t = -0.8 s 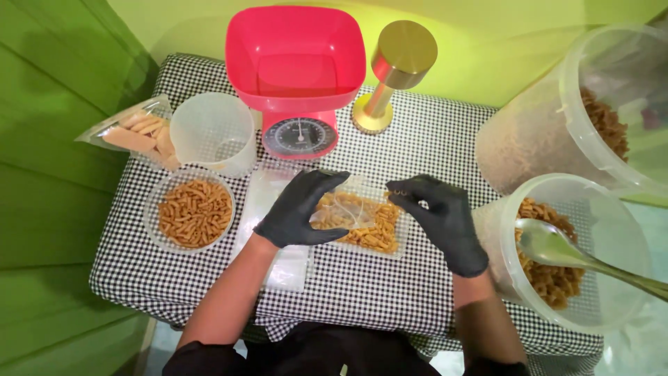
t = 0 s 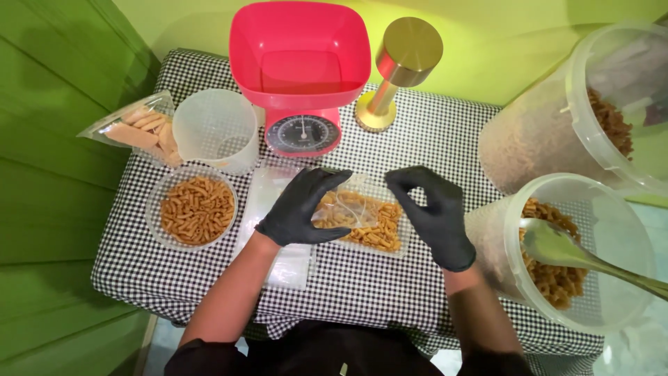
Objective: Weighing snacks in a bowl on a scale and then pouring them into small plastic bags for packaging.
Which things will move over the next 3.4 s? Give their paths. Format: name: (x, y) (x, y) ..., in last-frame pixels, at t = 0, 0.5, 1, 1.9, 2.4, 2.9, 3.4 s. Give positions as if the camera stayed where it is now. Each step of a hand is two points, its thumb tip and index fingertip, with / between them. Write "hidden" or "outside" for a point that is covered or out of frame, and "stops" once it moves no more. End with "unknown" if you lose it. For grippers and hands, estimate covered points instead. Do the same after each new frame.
right hand: (386, 186)/(387, 177) (351, 221)/(356, 207) (385, 201)/(387, 191) (387, 187)/(402, 181) (430, 183)/(448, 182) (352, 234)/(358, 212) (397, 193)/(396, 189)

